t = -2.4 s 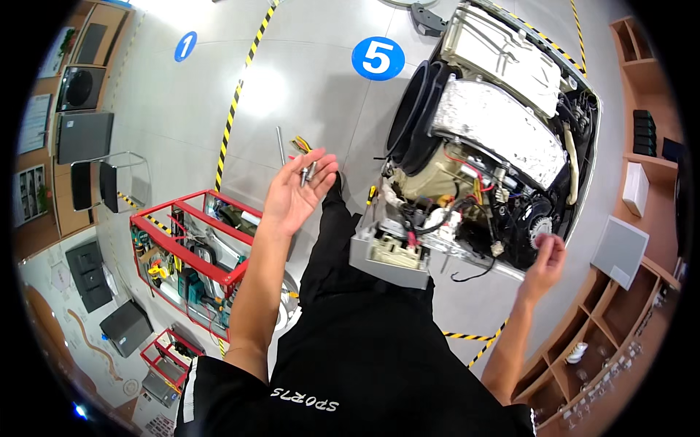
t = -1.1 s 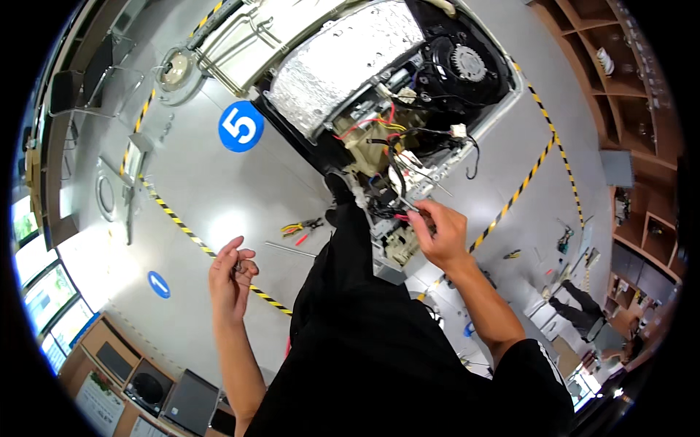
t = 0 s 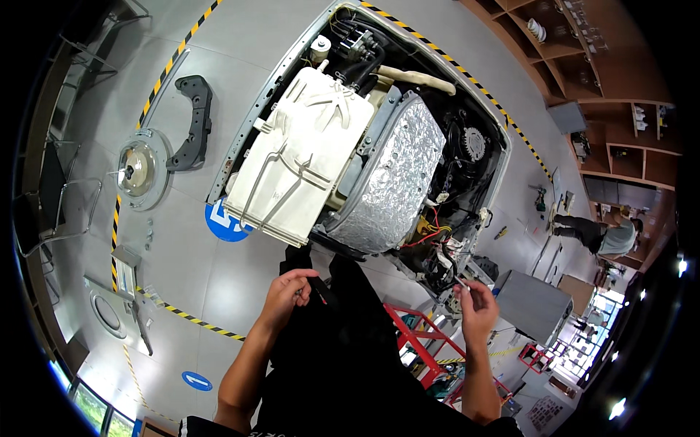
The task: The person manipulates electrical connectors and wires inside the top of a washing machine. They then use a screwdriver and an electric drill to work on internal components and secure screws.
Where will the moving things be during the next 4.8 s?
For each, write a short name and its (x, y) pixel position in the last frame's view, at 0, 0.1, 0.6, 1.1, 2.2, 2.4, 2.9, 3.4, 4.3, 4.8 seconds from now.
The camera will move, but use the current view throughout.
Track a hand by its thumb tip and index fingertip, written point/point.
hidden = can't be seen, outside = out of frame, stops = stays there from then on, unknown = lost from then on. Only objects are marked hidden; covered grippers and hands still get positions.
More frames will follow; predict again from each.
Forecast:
single silver bolt: (462, 282) (457, 265) (426, 201) (397, 292) (422, 336) (439, 346) (502, 309) (537, 283) (547, 191) (536, 137)
bunch of silver bolts: hidden hidden hidden hidden hidden hidden (415, 286) (474, 295) (495, 239) (523, 237)
left hand: (303, 281)/(316, 276) (301, 280)/(314, 275) (291, 279)/(306, 274) (304, 277)/(318, 274) (375, 287)/(376, 285) (381, 273)/(384, 269) (418, 284)/(415, 264) (476, 282)/(477, 266) (493, 231)/(489, 220) (517, 238)/(513, 225)
right hand: (464, 290)/(466, 283) (465, 266)/(463, 257) (432, 205)/(428, 199) (404, 284)/(400, 277) (420, 341)/(417, 331) (437, 349)/(438, 341) (500, 321)/(499, 320) (539, 284)/(538, 278) (550, 183)/(547, 182) (537, 132)/(533, 131)

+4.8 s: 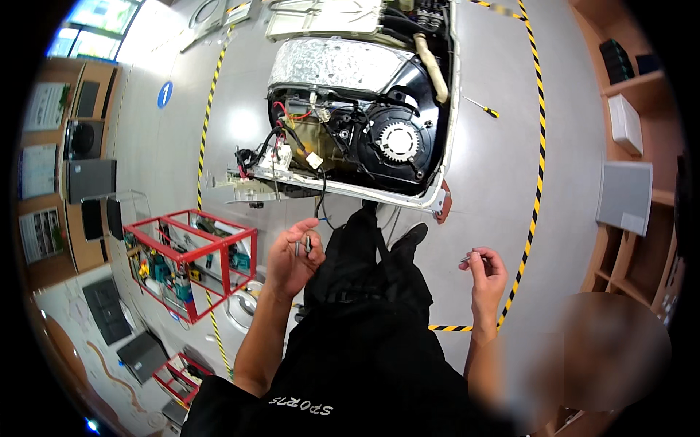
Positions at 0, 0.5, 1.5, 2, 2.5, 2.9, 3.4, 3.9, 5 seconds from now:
single silver bolt: (466, 259) (414, 175) (355, 113) (380, 159) hidden hidden hidden hidden hidden
bunch of silver bolts: (303, 246) hidden hidden hidden hidden hidden hidden hidden (281, 156)
white connector on black cable: (314, 161) (314, 161) (314, 161) (317, 159) (301, 154) (297, 148) (306, 153) (303, 149) (312, 148)
white connector with blue wire: (323, 114) (323, 114) (335, 109) (353, 167) (340, 192) (347, 171) (331, 146) (320, 145) (324, 144)
left hand: (299, 231)/(315, 220) (320, 168)/(328, 165) (316, 142)/(312, 139) (304, 165)/(308, 155) (293, 160)/(297, 148) (288, 155)/(293, 148) (297, 162)/(303, 151) (296, 149)/(304, 149) (304, 151)/(309, 152)
right hand: (473, 255)/(473, 251) (417, 185)/(420, 176) (360, 112)/(354, 109) (380, 153)/(372, 163) (348, 187)/(354, 192) (361, 163)/(359, 168) (341, 144)/(337, 146) (327, 143)/(326, 145) (326, 146)/(330, 146)

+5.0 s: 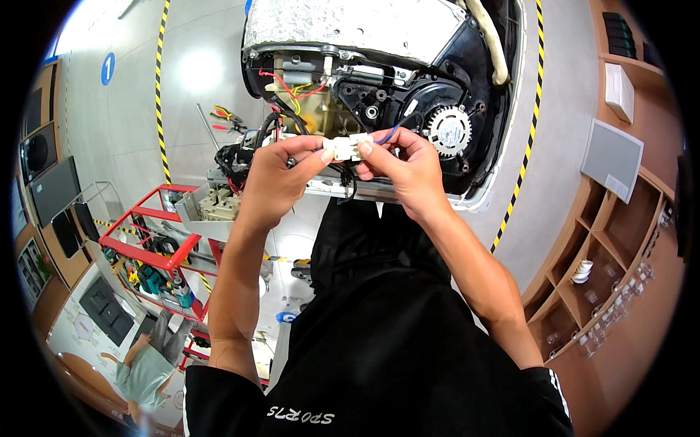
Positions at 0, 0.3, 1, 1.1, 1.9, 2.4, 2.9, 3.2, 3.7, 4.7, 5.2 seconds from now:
single silver bolt: hidden hidden hidden hidden hidden (444, 203) (458, 157) (447, 137) (410, 95) (387, 129) (384, 128)
bunch of silver bolts: (291, 163) (302, 168) (308, 174) (305, 174) hidden hidden hidden hidden hidden hidden hidden
white connector on black cable: (339, 149) (343, 154) (347, 160) (346, 160) (349, 169) (350, 178) (356, 163) (356, 164) (352, 177) (338, 193) (342, 205)
white connector with blue wire: (360, 145) (361, 153) (363, 160) (362, 159) (363, 173) (360, 178) (366, 159) (365, 161) (364, 173) (351, 193) (354, 200)
left hand: (328, 155)/(331, 150) (335, 160)/(334, 156) (338, 168)/(338, 160) (337, 168)/(338, 160) (339, 178)/(342, 163) (337, 185)/(339, 169) (339, 160)/(345, 167) (338, 162)/(346, 169) (339, 178)/(340, 174) (327, 181)/(330, 182) (326, 191)/(331, 190)
right hand: (363, 148)/(362, 141) (363, 155)/(367, 150) (363, 165)/(365, 161) (367, 165)/(366, 162) (370, 184)/(367, 168) (443, 192)/(428, 169) (460, 132)/(451, 123) (459, 124)/(449, 115) (422, 100)/(419, 95) (394, 137)/(397, 126) (392, 137)/(394, 128)

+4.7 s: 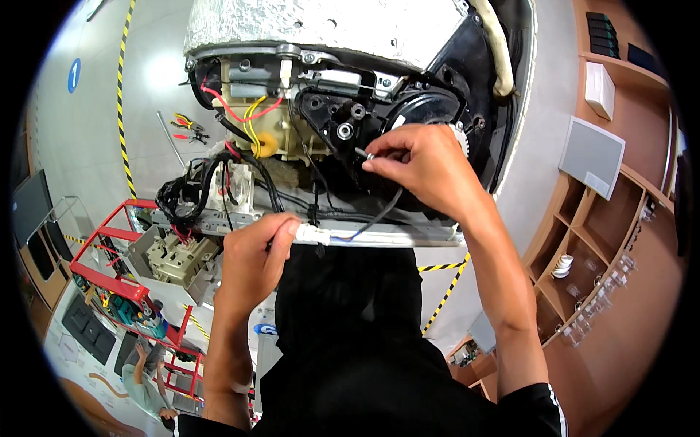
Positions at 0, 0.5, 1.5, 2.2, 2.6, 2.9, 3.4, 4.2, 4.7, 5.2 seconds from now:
single silver bolt: (364, 154) (360, 155) hidden hidden hidden hidden hidden (368, 136) (363, 141) (344, 120)
white connector on black cable: (306, 234) (310, 243) (325, 240) (324, 241) (323, 241) (321, 241) stops
white connector with blue wire: (322, 237) (326, 246) (338, 241) (336, 242) stops
left hand: (291, 224)/(294, 223) (291, 236)/(297, 233) (316, 237)/(305, 228) (318, 237)/(305, 228) (315, 238)/(305, 231) (313, 236)/(304, 230) (310, 238)/(304, 235) (300, 241)/(301, 236) stops
right hand: (374, 165)/(377, 150) (371, 166)/(373, 154) (338, 117)/(332, 106) (336, 113)/(336, 109) (336, 115)/(336, 113) (333, 120)/(329, 113) (339, 132)/(325, 116) (385, 147)/(385, 131) (379, 151)/(383, 139) (370, 135)/(365, 122)

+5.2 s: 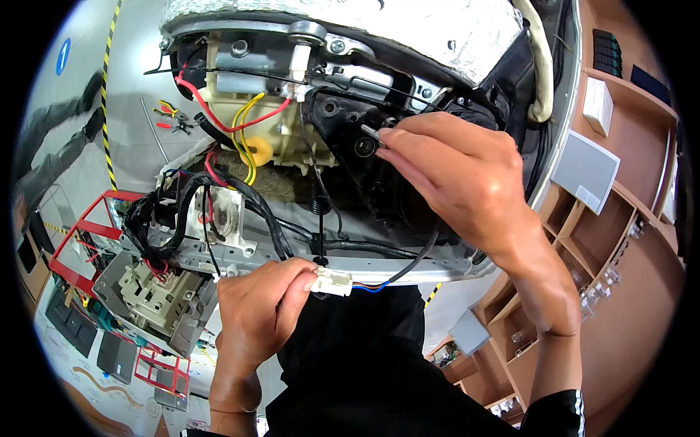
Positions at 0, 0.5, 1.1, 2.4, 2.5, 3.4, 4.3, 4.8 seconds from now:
single silver bolt: (372, 133) (359, 117) (356, 121) hidden hidden hidden hidden hidden
white connector on black cable: (324, 281) (332, 280) (335, 280) (333, 275) (333, 275) (319, 265) (316, 256) (321, 258)
white connector with blue wire: (342, 284) (350, 283) (351, 283) (351, 278) (352, 278) (337, 268) (336, 257) (342, 261)
left hand: (303, 273)/(304, 268) (320, 276)/(312, 269) (316, 274)/(311, 269) (314, 268)/(308, 261) (314, 268)/(309, 261) (305, 259)/(302, 254) (301, 251)/(299, 245) (307, 253)/(306, 243)
right hand: (402, 157)/(400, 141) (392, 138)/(384, 124) (392, 143)/(385, 132) (372, 130)/(391, 133) (376, 131)/(391, 134) (366, 138)/(374, 132) (348, 128)/(365, 135) (364, 119)/(373, 126)

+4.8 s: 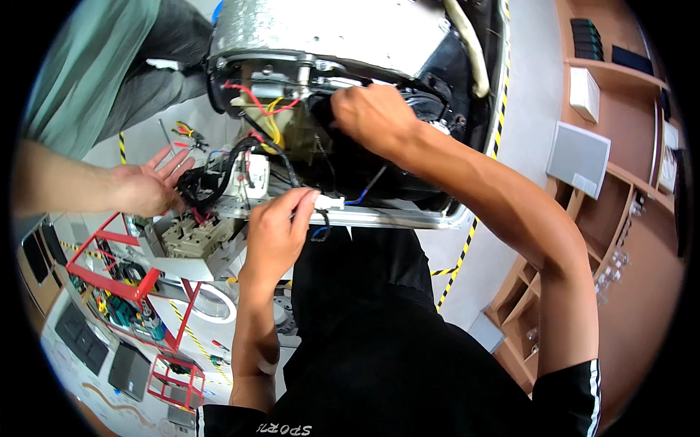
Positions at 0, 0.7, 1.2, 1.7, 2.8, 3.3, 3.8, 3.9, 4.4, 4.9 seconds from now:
white connector on black cable: (323, 201) (334, 198) (335, 198) (337, 198) (329, 197) (326, 192) (333, 183) hidden hidden hidden
white connector with blue wire: (337, 203) (347, 199) (348, 200) (349, 199) (343, 198) (340, 191) (341, 183) hidden hidden hidden
left hand: (312, 196)/(312, 193) (323, 196)/(319, 193) (326, 195)/(321, 193) (325, 194)/(321, 194) (318, 193)/(317, 191) (314, 192)/(315, 184) (319, 194)/(326, 176) (359, 200)/(366, 181) (448, 242)/(446, 218) (438, 317)/(439, 305)
right hand: (346, 112)/(353, 117) (352, 111)/(367, 107) (355, 111)/(369, 107) (360, 111)/(369, 110) (349, 116)/(358, 121) (338, 126)/(349, 124) (484, 196)/(479, 187) (479, 217)/(474, 211) (463, 245)/(458, 243) (492, 221)/(489, 221)

